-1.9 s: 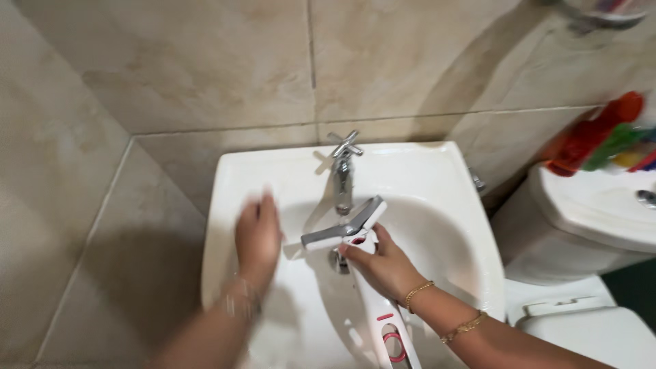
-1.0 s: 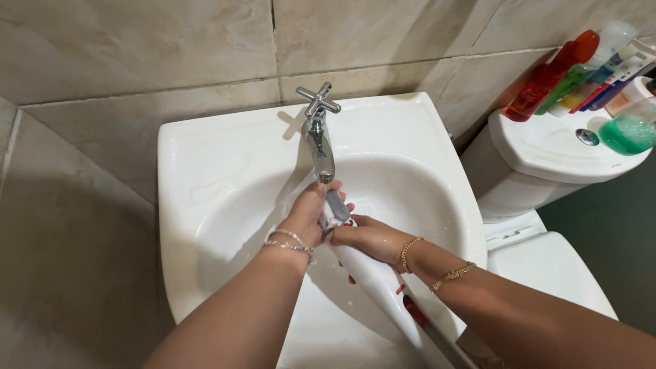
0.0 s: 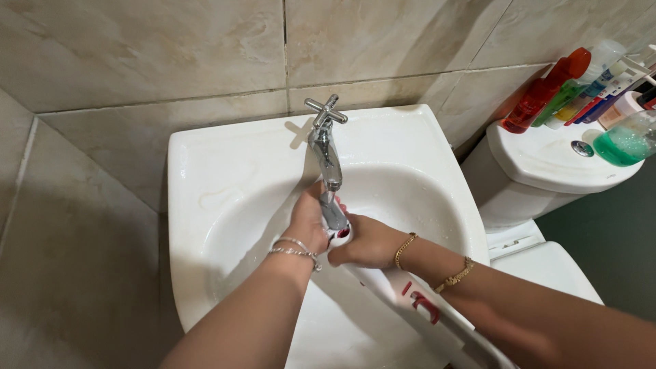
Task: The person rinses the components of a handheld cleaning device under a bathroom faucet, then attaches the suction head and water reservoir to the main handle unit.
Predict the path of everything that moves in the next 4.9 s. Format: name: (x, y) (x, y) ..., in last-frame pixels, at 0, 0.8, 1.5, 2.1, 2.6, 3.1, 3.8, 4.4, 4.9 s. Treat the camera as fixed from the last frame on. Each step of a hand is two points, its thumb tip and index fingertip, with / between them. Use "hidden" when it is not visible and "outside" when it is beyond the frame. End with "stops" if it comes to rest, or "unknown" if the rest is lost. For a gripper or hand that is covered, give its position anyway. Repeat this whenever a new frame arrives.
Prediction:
white and red handheld mini mop with gray folding head: (392, 285) (366, 292) (388, 283) (389, 283) (389, 284) (376, 292) (387, 280) stops
left hand: (328, 179)/(330, 188) (289, 201)/(302, 199) (325, 188)/(336, 192) (330, 181)/(339, 182) (327, 188)/(334, 193) (334, 174)/(338, 183) (322, 184)/(326, 190) (326, 183)/(331, 187) (308, 190)/(319, 192)
right hand: (335, 261)/(338, 238) (320, 201)/(307, 200) (375, 161)/(367, 167) (351, 164)/(337, 170) (378, 132)/(363, 144) (358, 83)/(346, 96) (366, 176)/(348, 178) (387, 101)/(361, 112) (338, 189)/(316, 188)

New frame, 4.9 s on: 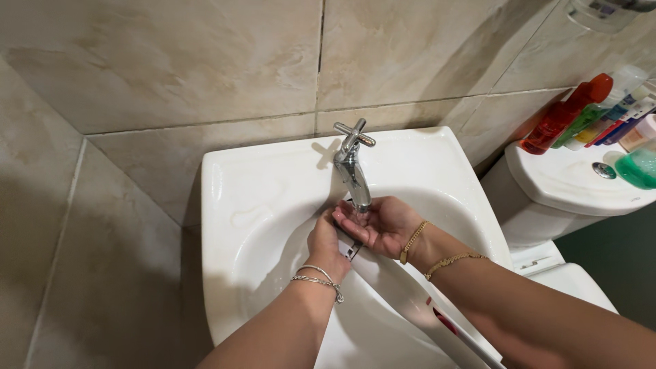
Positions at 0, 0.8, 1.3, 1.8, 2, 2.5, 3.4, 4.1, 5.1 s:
white and red handheld mini mop with gray folding head: (410, 296) (423, 298) (408, 297) (399, 301) (412, 298) (426, 308) (388, 305) (394, 299) (389, 309)
left hand: (331, 207)/(342, 208) (353, 197)/(356, 203) (327, 205)/(336, 206) (317, 214)/(323, 211) (332, 206)/(337, 210) (356, 197)/(364, 204) (303, 215)/(322, 220) (308, 218)/(314, 224) (290, 223)/(305, 213)
right hand: (361, 206)/(341, 205) (417, 138)/(416, 135) (394, 228)/(374, 207) (346, 205)/(334, 208) (385, 163)/(362, 173) (434, 125)/(407, 140) (334, 222)/(314, 220) (353, 213)/(334, 217) (312, 206)/(288, 215)

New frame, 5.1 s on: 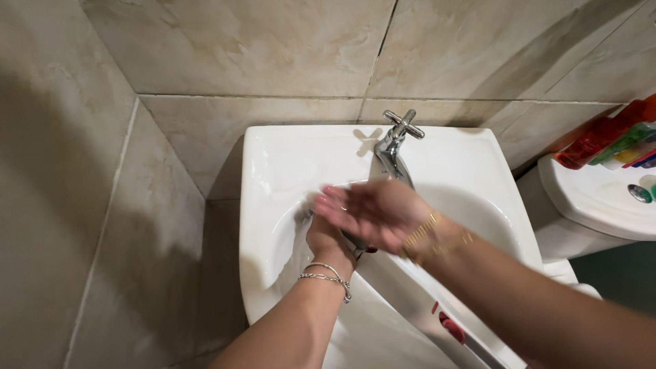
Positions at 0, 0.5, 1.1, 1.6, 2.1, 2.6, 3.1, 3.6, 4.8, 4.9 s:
white and red handheld mini mop with gray folding head: (415, 300) (431, 294) (449, 297) (430, 294) (433, 293) (447, 304) (444, 302) (437, 298) (428, 303) (436, 302)
left hand: (323, 202)/(339, 195) (347, 199)/(359, 201) (371, 191)/(385, 193) (345, 204)/(355, 206) (349, 202)/(358, 203) (386, 185)/(393, 193) (367, 197)/(382, 196) (357, 197)/(376, 201) (341, 215)/(349, 219) (347, 215)/(358, 220)
right hand: (354, 187)/(329, 193) (410, 204)/(392, 195) (426, 62)/(386, 93) (412, 195)/(393, 196) (419, 187)/(404, 185) (481, 67)/(438, 94) (405, 195)/(381, 194) (401, 206)/(378, 201) (412, 196)/(392, 204) (404, 193)/(386, 196)

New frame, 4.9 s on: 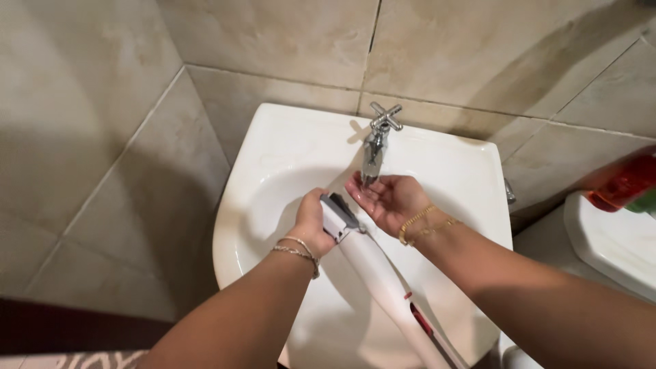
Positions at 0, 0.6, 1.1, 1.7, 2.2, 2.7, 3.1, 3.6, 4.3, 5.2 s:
white and red handheld mini mop with gray folding head: (391, 290) (423, 289) (406, 295) (422, 280) (424, 282) (411, 283) (420, 288) (386, 289) (392, 305) (381, 302)
left hand: (326, 192)/(335, 197) (350, 192)/(360, 199) (328, 200)/(336, 198) (341, 186)/(351, 191) (346, 186)/(361, 190) (335, 189)/(353, 193) (347, 190)/(363, 191) (293, 196)/(302, 200) (281, 233)/(294, 231) (265, 229)/(283, 222)
right hand: (378, 179)/(360, 178) (413, 142)/(388, 154) (380, 185)/(357, 184) (433, 166)/(418, 163) (447, 214)/(471, 163) (429, 198)/(433, 138) (400, 190)/(404, 132) (370, 176)/(346, 179) (308, 178)/(279, 189) (378, 176)/(358, 169)

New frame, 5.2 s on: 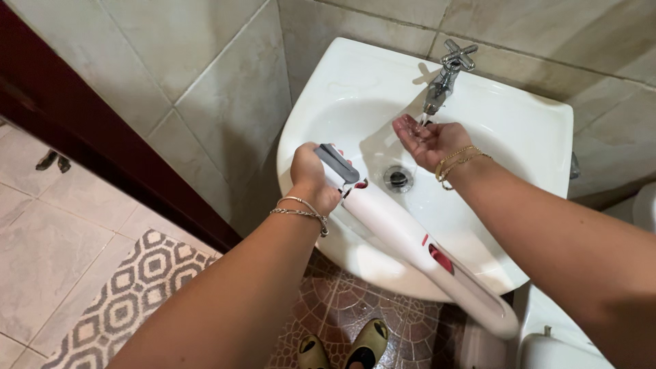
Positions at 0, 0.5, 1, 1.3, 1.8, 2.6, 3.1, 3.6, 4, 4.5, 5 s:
white and red handheld mini mop with gray folding head: (407, 235) (276, 237) (260, 239) (277, 236) (343, 218) (263, 250) (239, 298) (243, 279) (246, 266) (270, 248) (488, 259)
left hand: (316, 147)/(332, 145) (313, 107)/(315, 115) (326, 154)/(326, 166) (342, 174)/(337, 176) (365, 195)/(356, 201) (390, 242)/(382, 239) (387, 234)/(375, 237) (344, 213)/(337, 221) (360, 208)/(345, 209) (396, 202)/(382, 199) (386, 124)/(403, 146)
right hand: (428, 130)/(410, 119) (420, 134)/(407, 123) (334, 174)/(320, 198) (416, 163)/(394, 175) (426, 130)/(412, 116) (477, 241)/(469, 277) (449, 141)/(425, 140) (434, 128)/(415, 116) (368, 159)/(360, 192) (447, 216)/(431, 242) (442, 222)/(455, 190)

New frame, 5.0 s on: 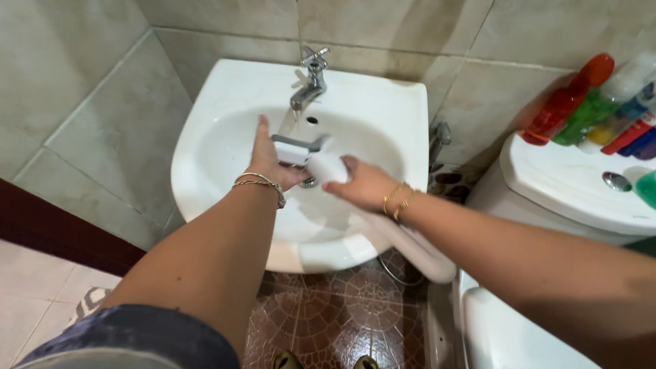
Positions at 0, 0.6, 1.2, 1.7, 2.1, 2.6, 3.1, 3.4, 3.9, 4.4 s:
white and red handheld mini mop with gray folding head: (379, 217) (390, 192) (322, 205) (334, 229) (315, 206) (319, 205) (311, 213) (306, 209) (310, 216) (309, 202)
left hand: (267, 121)/(292, 138) (320, 135)/(310, 150) (313, 125)/(314, 129) (303, 112)/(305, 126) (297, 120)/(303, 125) (301, 121)/(307, 129) (284, 130)/(290, 137) (271, 134)/(276, 144) (282, 134)/(288, 147) (321, 119)/(317, 129)
right hand: (324, 194)/(339, 165) (325, 188)/(310, 149) (288, 188)/(319, 151) (302, 187)/(309, 132) (326, 116)/(304, 120) (351, 104)/(331, 103) (344, 124)/(330, 118) (323, 137)/(310, 137) (319, 130)/(311, 124) (415, 157)/(411, 182)

